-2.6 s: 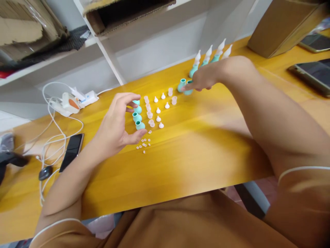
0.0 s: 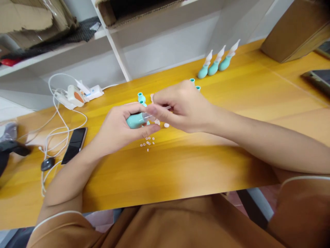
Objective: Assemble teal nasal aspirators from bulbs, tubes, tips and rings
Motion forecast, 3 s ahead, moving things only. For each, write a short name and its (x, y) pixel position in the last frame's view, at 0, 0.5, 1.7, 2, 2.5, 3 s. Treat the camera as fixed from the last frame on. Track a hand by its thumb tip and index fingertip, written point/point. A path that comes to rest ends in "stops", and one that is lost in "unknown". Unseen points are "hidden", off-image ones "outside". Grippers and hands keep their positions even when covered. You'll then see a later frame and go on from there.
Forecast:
teal aspirator bulb with clear tube: (138, 120) (137, 129) (133, 113) (130, 112) (134, 143) (138, 141)
white aspirator tip: (156, 109) (159, 117) (151, 118) (151, 120) (160, 124) (166, 126)
left hand: (163, 126)/(152, 123) (152, 139)/(144, 138) (155, 122)/(140, 117) (151, 122)/(140, 120) (128, 145)/(128, 147) (135, 147)/(134, 146)
right hand: (141, 109)/(165, 116) (143, 104)/(167, 121) (144, 105)/(160, 122) (143, 106)/(159, 124) (144, 136)/(164, 134) (164, 124)/(181, 121)

